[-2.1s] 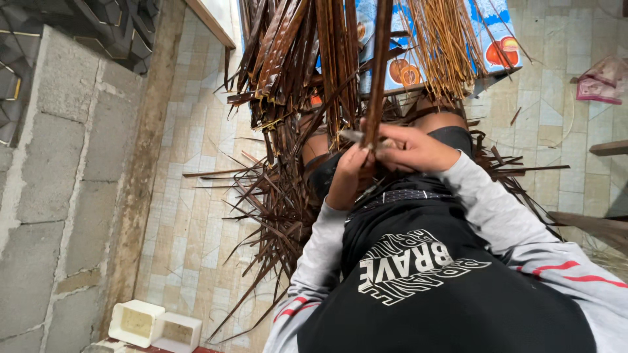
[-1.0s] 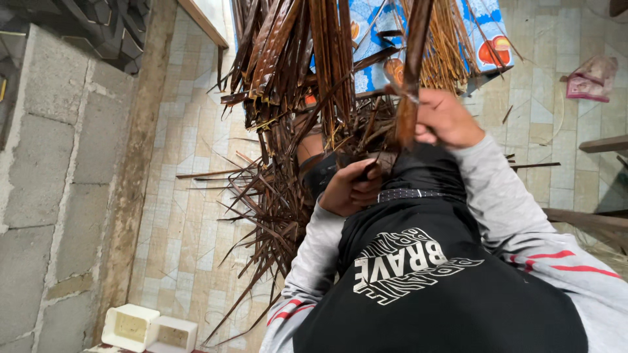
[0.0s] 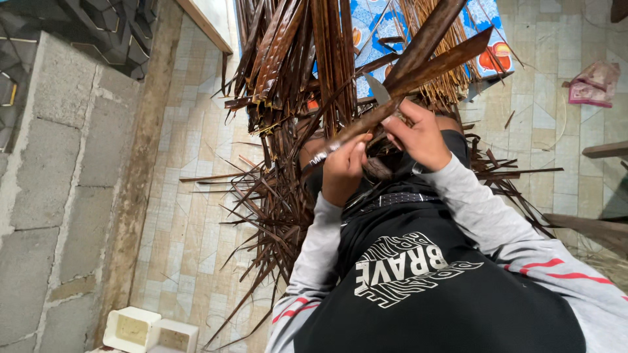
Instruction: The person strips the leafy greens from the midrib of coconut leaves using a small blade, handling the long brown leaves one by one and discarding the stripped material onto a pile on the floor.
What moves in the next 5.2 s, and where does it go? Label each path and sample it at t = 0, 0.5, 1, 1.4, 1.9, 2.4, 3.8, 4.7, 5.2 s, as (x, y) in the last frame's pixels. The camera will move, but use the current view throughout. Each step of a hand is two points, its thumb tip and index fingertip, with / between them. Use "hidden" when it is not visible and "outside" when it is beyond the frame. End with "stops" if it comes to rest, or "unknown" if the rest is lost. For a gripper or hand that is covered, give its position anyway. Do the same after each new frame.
small knife: (384, 98) (412, 97) (395, 95) (400, 82) (376, 108) (403, 79) (333, 84) outside (346, 136)
long brown coconut leaf with midrib: (407, 73) (407, 87) (407, 74) (421, 68) (394, 83) (425, 70) (339, 119) (305, 92) (325, 108)
left hand: (361, 145)/(370, 136) (347, 154)/(355, 156) (353, 139)/(365, 132) (331, 161)/(318, 127) (371, 142)/(377, 147) (348, 170)/(358, 173) (334, 150)/(342, 152) (310, 159)/(319, 158) (324, 133)/(320, 128)
right hand: (384, 118)/(382, 116) (407, 107)/(405, 113) (396, 109)/(407, 118) (400, 104)/(396, 90) (382, 128)/(378, 101) (408, 103)/(404, 101) (351, 101)/(333, 82) (364, 48)/(359, 28) (360, 144)/(344, 114)

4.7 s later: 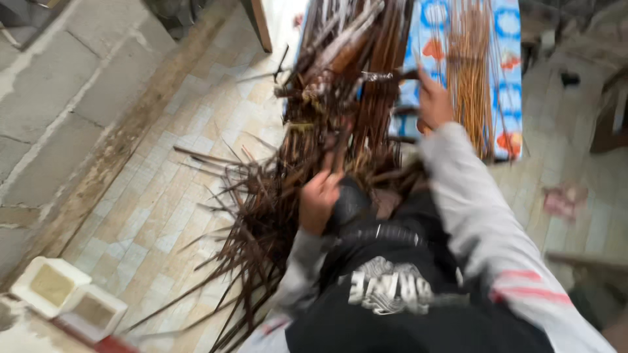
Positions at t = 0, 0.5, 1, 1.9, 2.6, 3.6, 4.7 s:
small knife: (412, 67) (376, 176) (384, 177) (384, 195) (388, 187) (493, 130) (395, 192)
long brown coconut leaf with midrib: (345, 127) (366, 146) (376, 146) (394, 119) (388, 162) (455, 154) (404, 164)
left hand: (333, 184)/(341, 187) (356, 167)/(354, 161) (373, 180)/(369, 176) (356, 182)/(363, 186) (373, 187)/(370, 185) (341, 199)/(337, 200) (368, 193)/(374, 189)
right hand: (403, 114)/(405, 96) (386, 187)/(381, 157) (397, 192)/(384, 164) (392, 206)/(389, 173) (398, 200)/(400, 172) (486, 144)/(507, 116) (401, 204)/(395, 174)

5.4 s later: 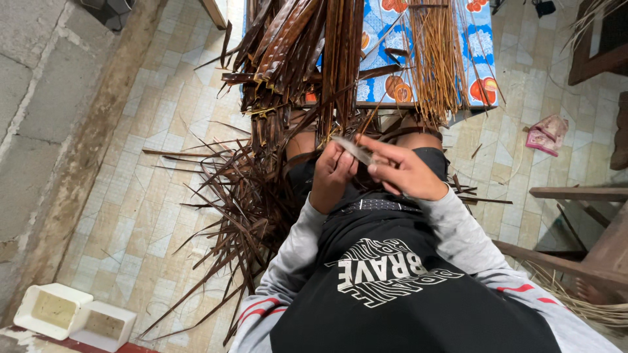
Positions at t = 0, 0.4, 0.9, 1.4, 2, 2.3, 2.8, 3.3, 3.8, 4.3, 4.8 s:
small knife: (359, 154) (364, 150) (437, 100) (440, 95) (405, 119) (406, 117) (427, 99) (430, 107) (411, 113) (447, 106) (354, 143)
long brown coconut leaf with midrib: (371, 118) (373, 118) (415, 113) (418, 117) (399, 134) (399, 133) (417, 117) (414, 127) (402, 133) (414, 122) (374, 125)
left hand: (348, 151)/(352, 154) (358, 159)/(363, 160) (358, 167)/(360, 163) (351, 167)/(356, 162) (372, 158)/(381, 152) (369, 159)/(379, 153) (350, 169)/(358, 154) (360, 169)/(369, 163) (362, 170)/(370, 161) (333, 173)/(341, 167) (345, 163)/(351, 161)
right hand: (372, 166)/(360, 136) (381, 165)/(372, 124) (435, 106)/(425, 83) (437, 109)/(431, 105) (402, 134)/(395, 124) (401, 137)/(394, 121) (420, 118)/(412, 104) (423, 121)/(415, 110) (409, 130)/(401, 122) (442, 120)/(434, 103) (364, 157)/(360, 131)

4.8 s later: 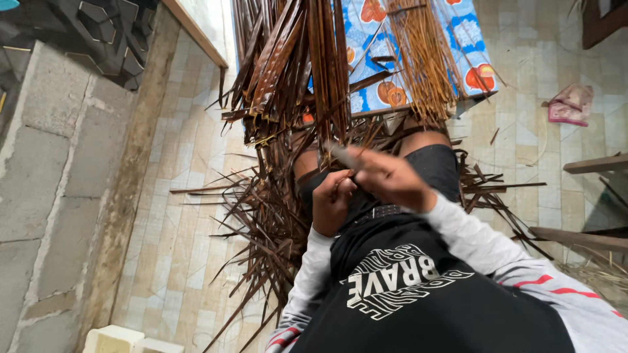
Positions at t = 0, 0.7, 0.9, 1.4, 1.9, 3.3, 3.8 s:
small knife: (347, 159) (368, 141) (382, 138) (389, 139) (369, 151) (373, 144) (376, 141)
long brown coconut leaf with midrib: (365, 137) (388, 135) (386, 147) (383, 153) (381, 142) (384, 128) (387, 126)
left hand: (346, 178)/(350, 175) (364, 176)/(367, 170) (363, 175)/(371, 171) (366, 178)/(370, 186) (366, 181)/(370, 194) (348, 176)/(374, 174) (361, 172)/(370, 170)
right hand: (358, 171)/(351, 146) (380, 158)/(371, 139) (387, 153)/(380, 132) (392, 148)/(382, 127) (381, 170)/(368, 151) (377, 164)/(369, 147) (377, 160)/(371, 147)

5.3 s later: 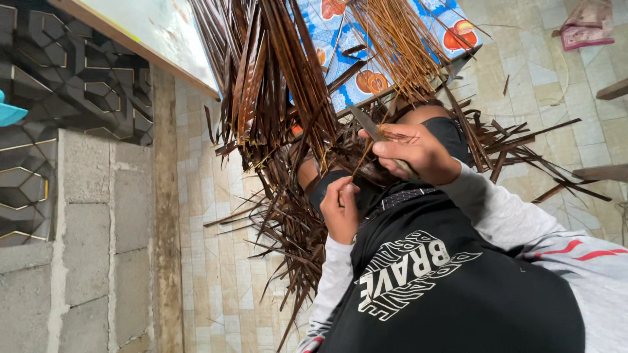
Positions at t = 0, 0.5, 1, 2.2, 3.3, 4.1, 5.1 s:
small knife: (374, 130) (351, 163) (370, 123) (371, 125) (353, 156) (350, 161) (355, 161)
left hand: (346, 184)/(350, 177) (354, 170)/(358, 165) (351, 185)/(356, 178) (356, 182)/(362, 171) (362, 167)/(360, 166) (353, 170)/(350, 164) (353, 174)/(353, 166)
right hand: (376, 148)/(366, 138) (364, 180)/(345, 156) (373, 146)/(362, 132) (375, 147)/(369, 145) (364, 172)/(359, 171) (373, 173)/(353, 148) (374, 176)/(353, 150)

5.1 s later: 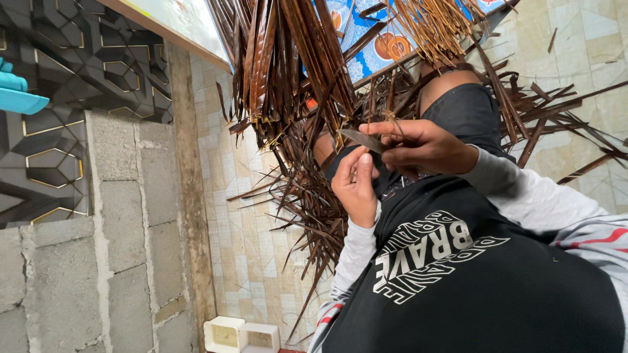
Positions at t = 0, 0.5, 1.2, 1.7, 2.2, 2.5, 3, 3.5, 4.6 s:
small knife: (368, 141) (372, 128) (358, 154) (368, 127) (374, 122) (358, 136) (369, 138) (371, 146) (383, 129)
long brown coconut leaf with midrib: (390, 106) (375, 107) (376, 119) (361, 132) (362, 134) (368, 144) (371, 143) (388, 124) (395, 113)
left hand: (366, 154)/(366, 145) (369, 160)/(373, 150) (358, 161)/(362, 153) (354, 163)/(361, 155) (357, 162)/(366, 163) (363, 163)/(373, 164) (371, 161)/(376, 157) (385, 163)/(384, 158) (363, 165)/(380, 161)
right hand: (388, 157)/(365, 129) (390, 146)/(372, 117) (382, 163)/(361, 129) (392, 142)/(369, 113) (393, 136)/(374, 106) (378, 146)/(379, 154) (385, 152)/(372, 128) (383, 156)/(370, 137) (390, 138)/(385, 123)

